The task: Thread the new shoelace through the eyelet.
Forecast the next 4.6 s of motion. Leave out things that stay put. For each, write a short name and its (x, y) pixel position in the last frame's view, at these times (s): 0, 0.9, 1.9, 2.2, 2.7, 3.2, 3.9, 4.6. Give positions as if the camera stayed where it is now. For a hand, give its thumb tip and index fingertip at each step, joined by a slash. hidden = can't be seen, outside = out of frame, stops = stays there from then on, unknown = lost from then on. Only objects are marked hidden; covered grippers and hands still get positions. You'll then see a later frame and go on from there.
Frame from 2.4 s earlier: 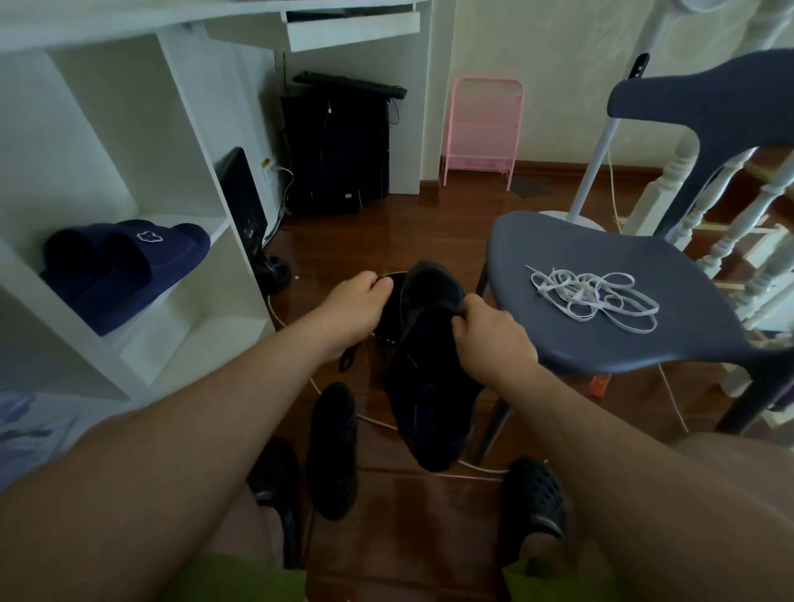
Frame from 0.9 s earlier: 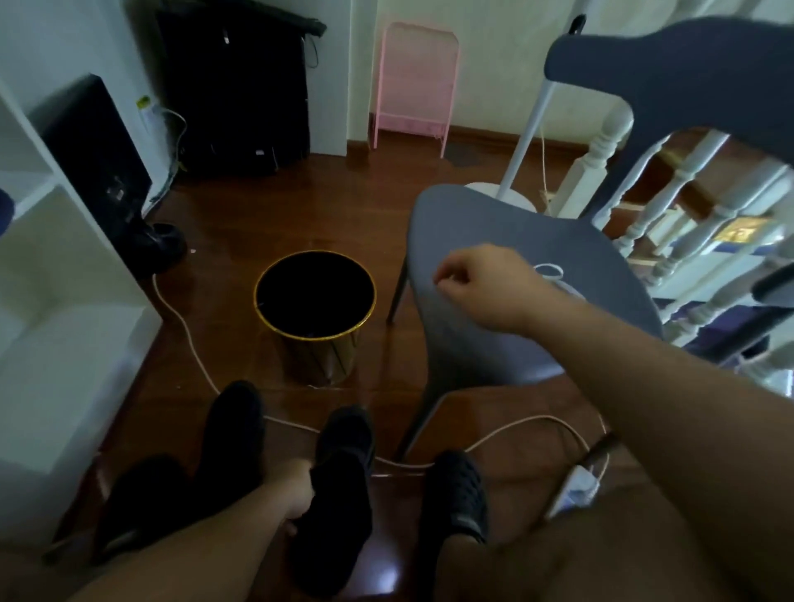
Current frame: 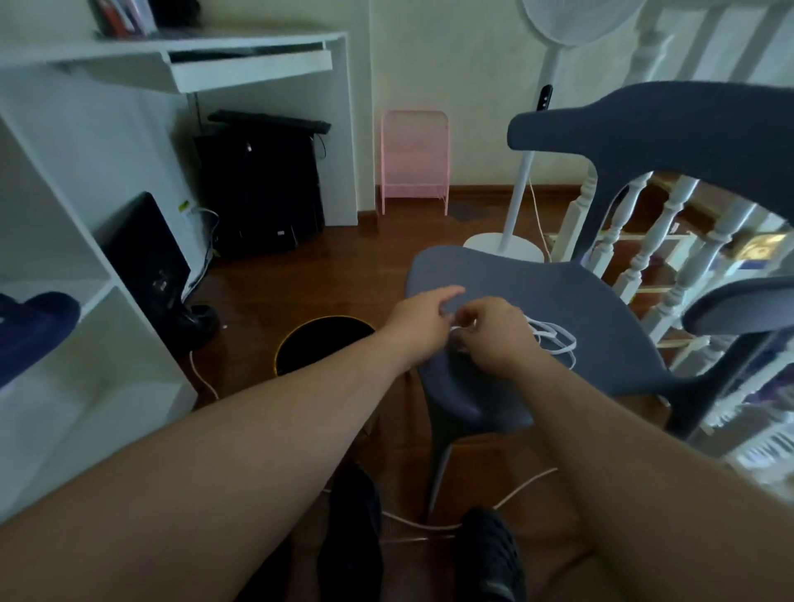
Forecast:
white shoelace: (527, 330) (427, 335) (421, 306) (339, 291) (392, 368) (409, 313) (328, 401) (281, 383)
left hand: (449, 311)/(462, 292) (383, 271)/(406, 269) (376, 275)/(384, 297) (209, 251)/(214, 270) (366, 306)/(360, 289) (366, 302)/(374, 325) (353, 299)/(356, 331) (294, 327)/(285, 352)
right hand: (455, 331)/(454, 332) (414, 342)/(412, 329) (480, 341)/(486, 351) (510, 348)/(517, 344) (471, 306)/(469, 309) (500, 332)/(493, 342) (358, 353)/(337, 331) (363, 345)/(350, 369)

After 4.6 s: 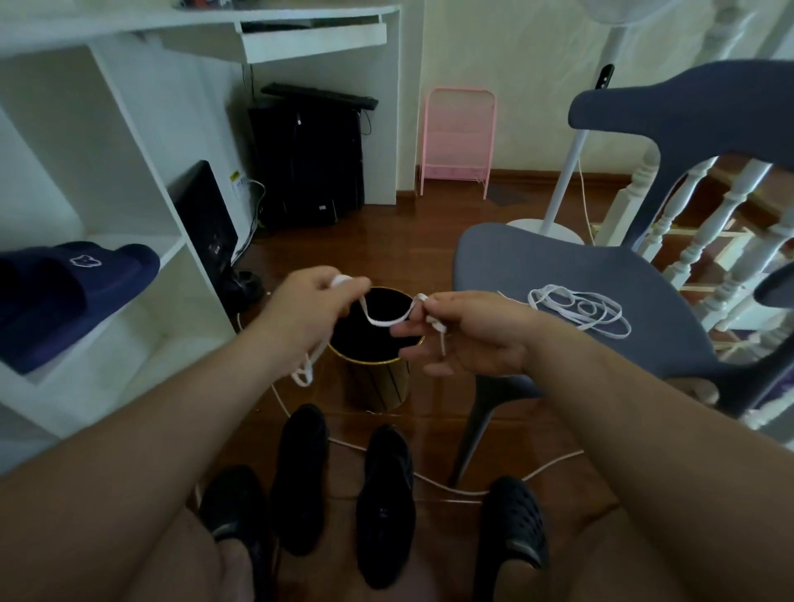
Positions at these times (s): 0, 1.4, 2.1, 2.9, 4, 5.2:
black sneaker: (386, 505) (386, 505) (386, 505) (385, 492) (280, 406) (358, 318)
white shoelace: (372, 320) (378, 353) (378, 389) (392, 425) (400, 409) (372, 448)
left hand: (368, 281)/(360, 303) (362, 285)/(356, 299) (364, 320)/(364, 338) (369, 450)/(371, 424) (252, 348)/(270, 344) (375, 299)/(399, 313)
right hand: (426, 304)/(415, 323) (406, 286)/(406, 286) (404, 297)/(409, 330) (411, 390)/(415, 386) (381, 309)/(391, 321) (386, 323)/(385, 303)

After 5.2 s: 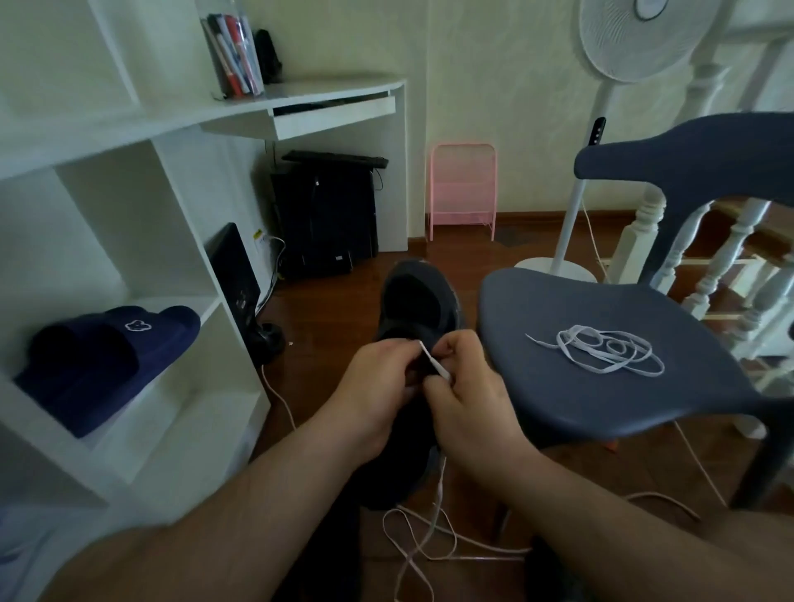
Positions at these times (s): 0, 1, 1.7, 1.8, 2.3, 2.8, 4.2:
black sneaker: (409, 372) (391, 334) (392, 317) (400, 311) (409, 325) (486, 351) (461, 387)
white shoelace: (432, 503) (463, 466) (455, 448) (449, 441) (447, 463) (469, 333) (460, 520)
left hand: (420, 352)/(445, 364) (404, 335)/(401, 307) (423, 324)/(423, 306) (431, 323)/(437, 317) (414, 322)/(424, 326) (417, 348)/(433, 360) (426, 336)/(420, 297)
right hand: (433, 375)/(433, 357) (440, 319)/(434, 325) (439, 313)/(426, 304) (448, 304)/(447, 295) (420, 341)/(444, 343) (517, 301)/(533, 332) (450, 324)/(450, 329)

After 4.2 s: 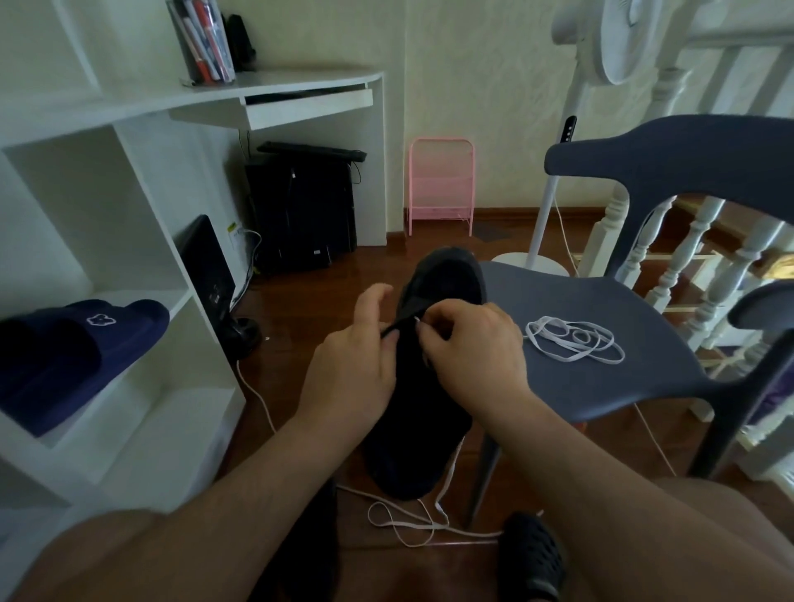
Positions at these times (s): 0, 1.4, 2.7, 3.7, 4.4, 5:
black sneaker: (424, 372) (426, 359) (394, 374) (414, 270) (384, 322) (410, 319)
white shoelace: (428, 503) (418, 513) (377, 329) (356, 311) (364, 285) (353, 282)
left hand: (396, 326)/(390, 288) (392, 346)/(414, 275) (371, 326)/(361, 330) (344, 399)/(333, 405) (345, 281)/(340, 289) (332, 299)/(331, 295)
right hand: (420, 314)/(420, 320) (421, 307)/(441, 294) (419, 333)/(436, 355) (466, 233)/(463, 264) (414, 284)/(430, 304) (442, 273)/(454, 295)

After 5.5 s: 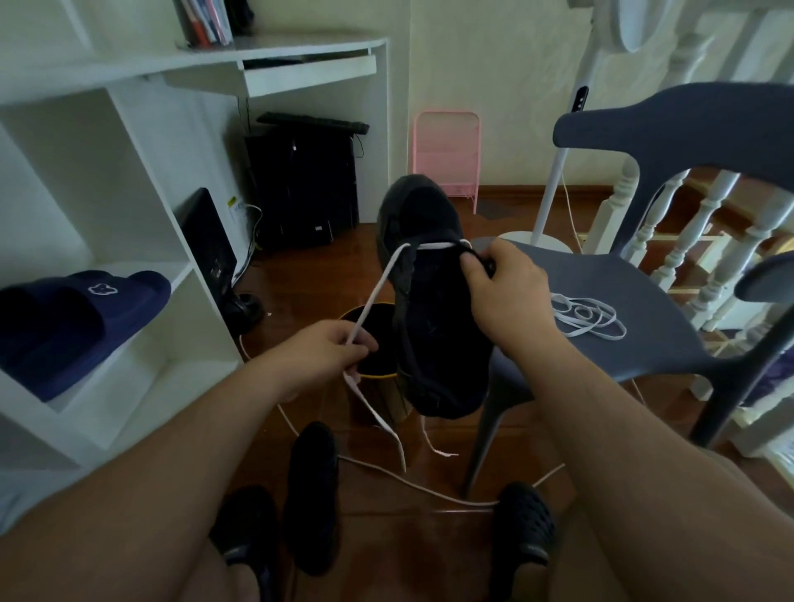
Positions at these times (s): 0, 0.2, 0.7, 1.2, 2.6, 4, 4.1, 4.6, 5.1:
black sneaker: (434, 298) (440, 332) (387, 399) (463, 375) (430, 374) (420, 388) (414, 381) (401, 385) (390, 398)
white shoelace: (376, 292) (362, 292) (397, 336) (356, 278) (346, 313) (353, 386) (351, 408) (389, 328) (409, 334)
left hand: (365, 346)/(375, 344) (357, 283)/(363, 279) (383, 346)/(421, 334) (267, 250)/(282, 243) (170, 227)/(204, 234) (396, 296)/(409, 279) (406, 310)/(410, 298) (406, 314)/(407, 314) (414, 341)/(404, 326)
right hand: (469, 249)/(477, 266) (459, 279)/(448, 233) (406, 331)/(402, 330) (482, 317)/(483, 306) (443, 327)/(455, 328) (442, 325)/(421, 329) (440, 329)/(416, 328) (432, 333)/(411, 337) (414, 342)/(407, 331)

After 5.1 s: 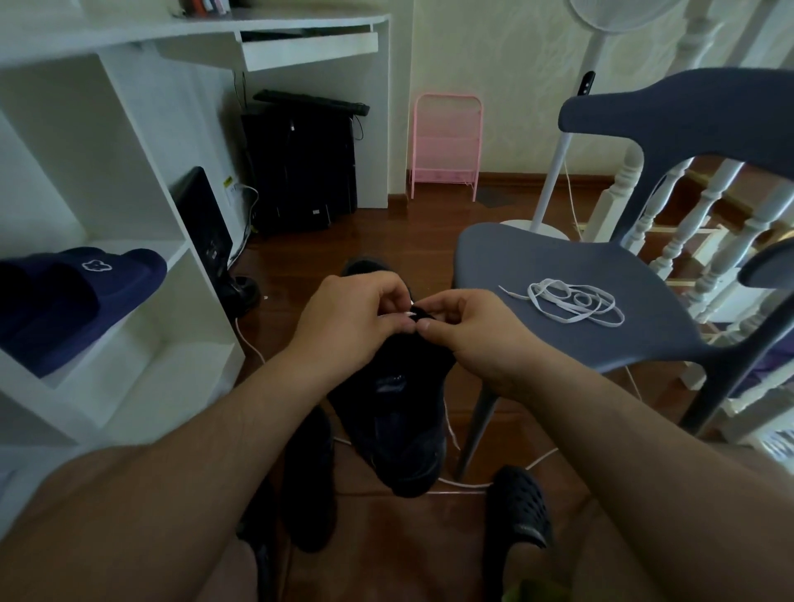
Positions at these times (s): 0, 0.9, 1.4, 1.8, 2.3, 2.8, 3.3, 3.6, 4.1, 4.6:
black sneaker: (391, 379) (375, 318) (376, 306) (361, 282) (382, 282) (387, 295) (386, 337) (390, 321) (393, 342) (393, 335)
white shoelace: (411, 315) (426, 276) (403, 284) (408, 269) (404, 291) (388, 271) (393, 283) (406, 296) (394, 277) (401, 273)
left hand: (416, 322)/(406, 307) (341, 277)/(341, 288) (339, 268)/(343, 278) (318, 256)/(326, 251) (334, 258)/(345, 255) (344, 266)/(348, 261) (401, 283)/(389, 270) (391, 289)/(395, 312) (415, 285)/(406, 311) (408, 273)/(407, 299)
right hand: (416, 323)/(408, 312) (508, 238)/(489, 235) (424, 287)/(424, 282) (494, 258)/(490, 274) (445, 287)/(430, 303) (404, 308)/(435, 311) (411, 289)/(422, 313) (439, 294)/(429, 297) (418, 286)/(420, 302) (414, 287)/(421, 301)

